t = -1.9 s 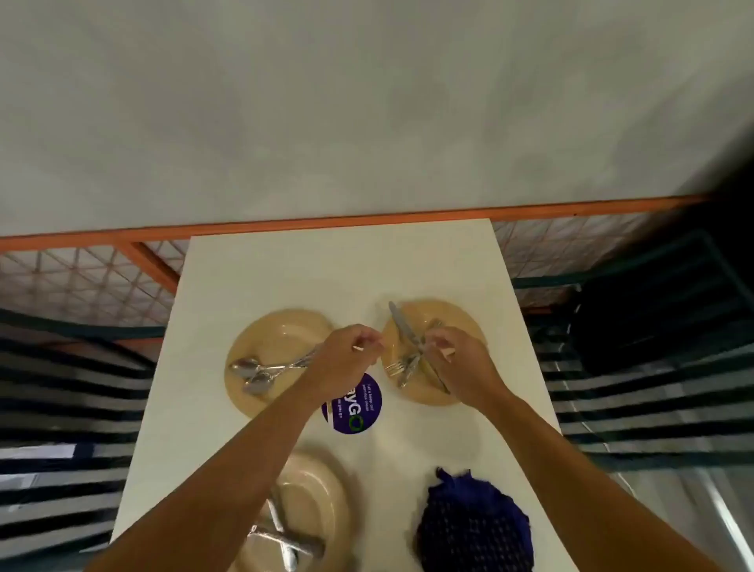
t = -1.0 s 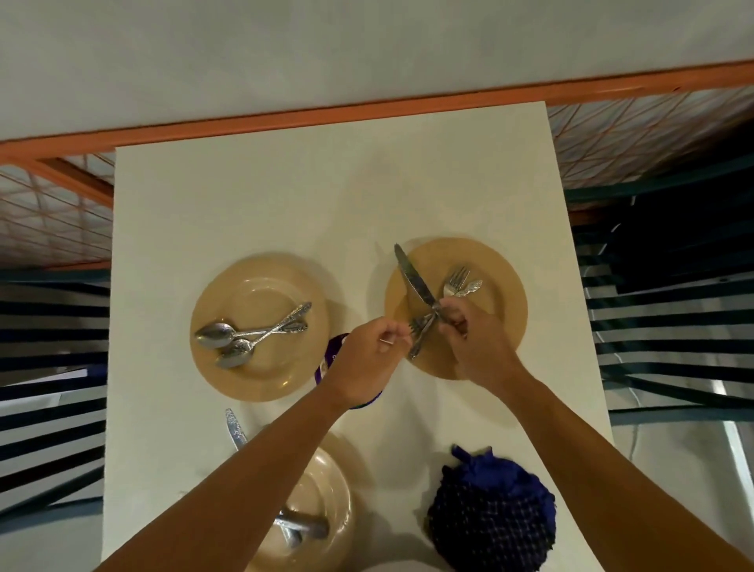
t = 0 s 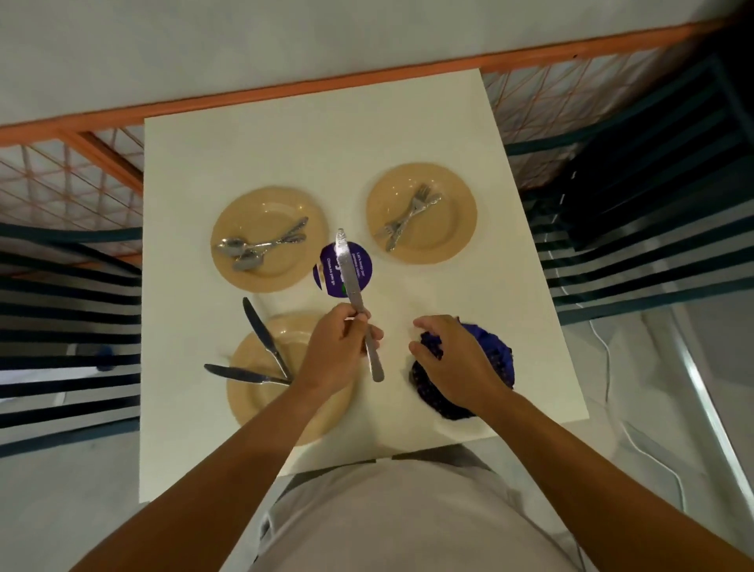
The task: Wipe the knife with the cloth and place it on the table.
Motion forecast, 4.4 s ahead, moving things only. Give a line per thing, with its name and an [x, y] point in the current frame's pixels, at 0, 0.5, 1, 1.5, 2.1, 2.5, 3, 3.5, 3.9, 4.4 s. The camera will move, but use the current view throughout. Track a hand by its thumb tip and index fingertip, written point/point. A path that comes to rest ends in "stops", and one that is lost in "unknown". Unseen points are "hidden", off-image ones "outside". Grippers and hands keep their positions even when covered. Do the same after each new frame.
silver table knife: [358, 304] [374, 359] [361, 345] [347, 330] [318, 359] [322, 348] [289, 320] [282, 316] [303, 288] [297, 285]
dark blue plaid cloth: [462, 369] [462, 369] [429, 381] [390, 387] [318, 411] [330, 456] [443, 245] [412, 189] [314, 287] [299, 302]
left hand: [360, 315]/[370, 319] [376, 390]/[379, 366] [362, 382]/[367, 346] [319, 340]/[367, 335] [296, 366]/[347, 377] [308, 365]/[326, 339] [266, 340]/[283, 318] [263, 330]/[277, 310] [271, 337]/[301, 316] [234, 266]/[301, 298]
right hand: [413, 343]/[414, 322] [432, 396]/[440, 350] [419, 375]/[412, 368] [395, 389]/[377, 346] [329, 439]/[298, 417] [344, 442]/[317, 412] [453, 238]/[453, 203] [409, 192]/[416, 170] [307, 297]/[306, 270] [294, 310]/[293, 284]

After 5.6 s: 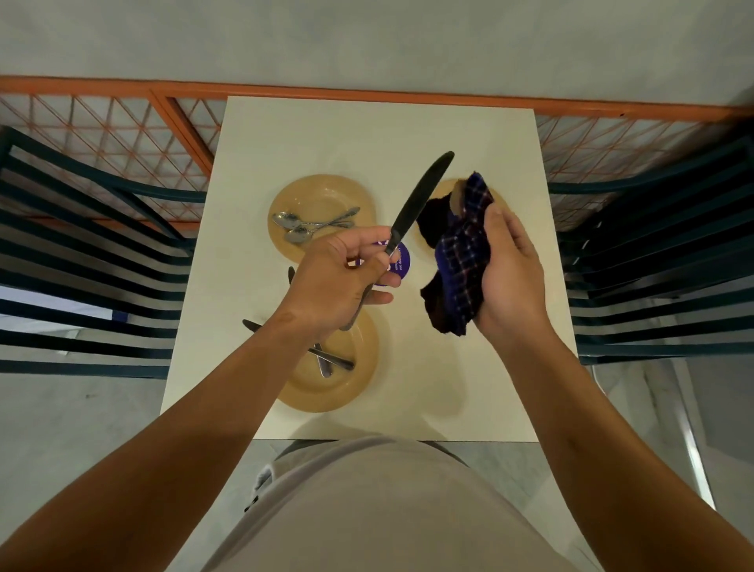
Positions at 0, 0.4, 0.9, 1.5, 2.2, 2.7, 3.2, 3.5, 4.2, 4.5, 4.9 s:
silver table knife: [391, 245] [409, 259] [415, 262] [413, 274] [429, 270] [395, 272] [396, 271] [407, 262] [415, 284] [416, 301] [400, 304]
dark blue plaid cloth: [457, 254] [409, 289] [417, 288] [431, 273] [428, 288] [399, 371] [400, 374] [398, 377] [420, 316] [440, 288] [478, 296]
left hand: [383, 257]/[390, 231] [396, 276]/[406, 254] [400, 280]/[411, 258] [396, 286]/[403, 273] [384, 234]/[395, 236] [380, 213]/[394, 232] [379, 213]/[395, 229] [410, 273]/[422, 298] [406, 283]/[391, 329] [403, 293]/[399, 333] [392, 301]/[408, 317]
right hand: [491, 211]/[471, 206] [422, 242]/[401, 243] [443, 249]/[409, 254] [439, 224]/[423, 235] [423, 238]/[408, 255] [388, 336]/[382, 354] [391, 338]/[383, 355] [395, 336]/[384, 355] [414, 265]/[397, 283] [447, 233]/[429, 252] [487, 267]/[477, 237]

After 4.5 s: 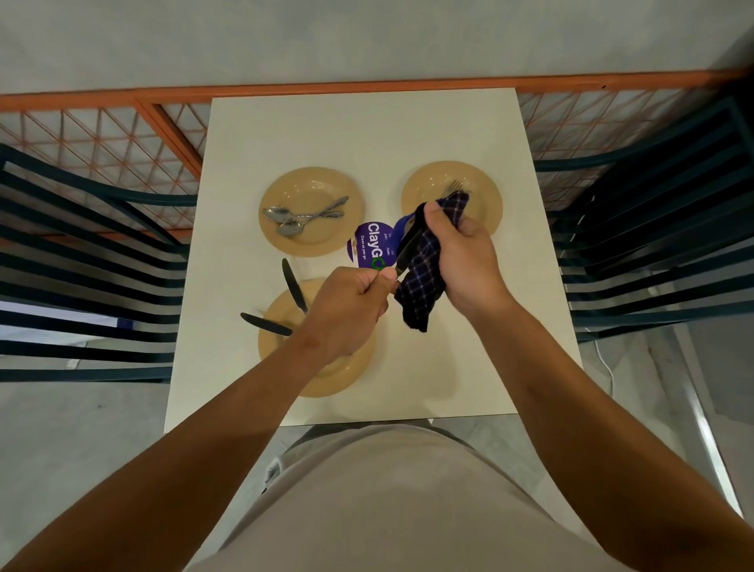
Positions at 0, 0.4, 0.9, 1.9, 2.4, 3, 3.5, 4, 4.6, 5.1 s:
silver table knife: [398, 269] [384, 277] [395, 279] [420, 302] stops
silver table knife: [305, 311] [305, 311] [305, 311] [305, 311] [305, 311] [305, 311] [304, 309] [320, 298] [338, 239] [353, 169]
dark blue plaid cloth: [424, 259] [464, 268] [441, 339] [459, 344] [456, 347] [424, 304] [381, 281] [386, 285] [385, 270] [379, 195]
left hand: [388, 265]/[387, 306] [379, 277]/[397, 292] [394, 285]/[413, 286] [388, 286]/[390, 290] [382, 281]/[386, 282] [320, 310]/[315, 307] [310, 319]/[301, 312] [325, 309]/[325, 305] [339, 254]/[343, 246] [359, 213]/[371, 175]
right hand: [426, 205]/[411, 226] [471, 239]/[459, 210] [399, 294]/[414, 316] [424, 316]/[442, 323] [422, 313]/[437, 320] [402, 249]/[412, 265] [364, 252]/[365, 263] [373, 254]/[369, 269] [383, 250]/[373, 243] [398, 200]/[387, 162]

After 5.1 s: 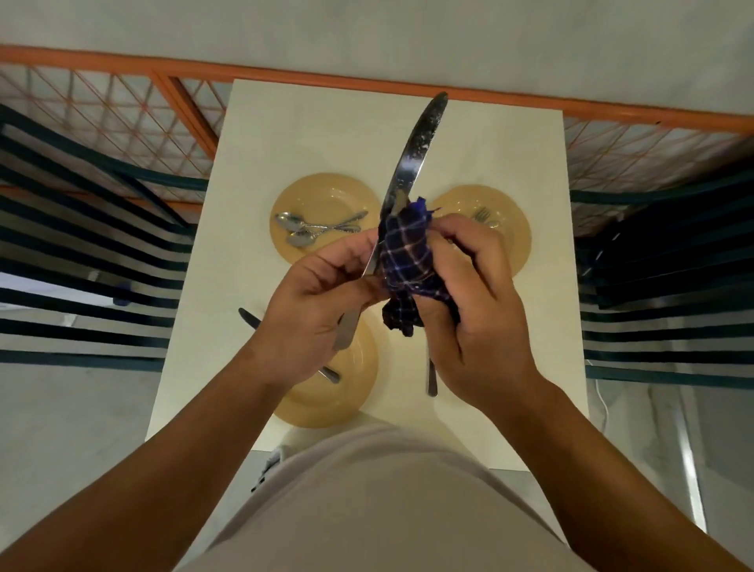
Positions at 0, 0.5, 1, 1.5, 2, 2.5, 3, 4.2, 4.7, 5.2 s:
silver table knife: [384, 230] [386, 248] [384, 271] [384, 297] [368, 304] [374, 302] [362, 270] [394, 307] [407, 325] [405, 297]
dark blue plaid cloth: [410, 265] [370, 330] [474, 321] [453, 250] [415, 257] [467, 234] [364, 287] [406, 320] [456, 285] [404, 316]
left hand: [384, 283]/[404, 244] [371, 279]/[399, 252] [372, 283]/[397, 275] [373, 305]/[399, 298] [361, 311]/[384, 308] [370, 338]/[393, 308] [343, 278]/[394, 273] [375, 331]/[394, 315] [383, 341]/[399, 327] [384, 331]/[405, 314]
right hand: [431, 275]/[424, 229] [380, 352]/[352, 321] [488, 315]/[477, 280] [457, 248]/[469, 205] [415, 256]/[419, 214] [477, 207]/[491, 178] [369, 318]/[363, 270] [410, 290]/[391, 290] [464, 244]/[450, 252] [423, 274]/[399, 284]

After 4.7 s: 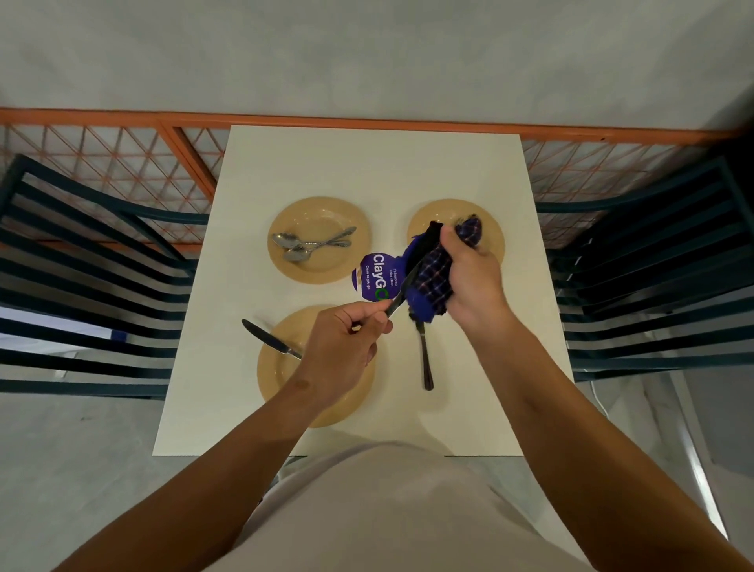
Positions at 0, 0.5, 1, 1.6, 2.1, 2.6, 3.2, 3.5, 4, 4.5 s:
silver table knife: [396, 303] [392, 279] [390, 293] [383, 269] [396, 329] [399, 345] [434, 334] [433, 333] [422, 335] [421, 342]
dark blue plaid cloth: [436, 268] [393, 295] [393, 306] [397, 360] [407, 340] [460, 319] [466, 383] [469, 373] [460, 372] [451, 376]
left hand: [376, 316]/[389, 305] [376, 308]/[393, 292] [380, 246]/[391, 257] [391, 294]/[408, 300] [393, 341]/[387, 374] [398, 352]/[405, 371] [442, 343]/[454, 351] [437, 341]/[452, 350] [425, 342]/[416, 355] [424, 351]/[419, 366]
right hand: [439, 230]/[428, 240] [406, 256]/[386, 269] [389, 281]/[383, 293] [387, 334]/[380, 347] [409, 304]/[393, 321] [454, 295]/[451, 300] [442, 346]/[442, 366] [441, 346]/[451, 363] [440, 347]/[449, 363] [439, 352]/[443, 364]

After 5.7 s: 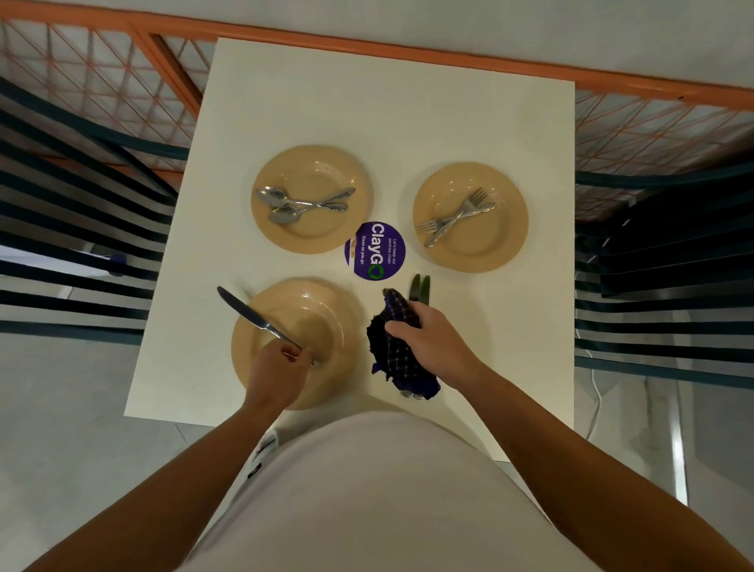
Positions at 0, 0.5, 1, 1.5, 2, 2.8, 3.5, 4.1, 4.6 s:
silver table knife: [271, 328] [275, 327] [281, 296] [295, 235] [282, 222] [286, 233] [307, 222] [302, 221] [323, 230]
dark blue plaid cloth: [402, 347] [359, 357] [363, 350] [335, 297] [281, 297] [469, 244] [381, 205] [392, 185] [367, 234]
left hand: [309, 348]/[307, 360] [287, 340]/[287, 356] [289, 322]/[288, 325] [278, 279]/[290, 260] [183, 242]/[307, 241] [245, 246]/[260, 271] [268, 243]/[277, 253] [274, 233]/[283, 251] [291, 240]/[292, 265]
right hand: [388, 322]/[388, 318] [343, 335]/[345, 325] [353, 324]/[352, 313] [341, 287]/[327, 249] [279, 338]/[237, 304] [466, 227]/[489, 169] [386, 201]/[375, 175] [415, 178]/[396, 158] [364, 221]/[356, 203]

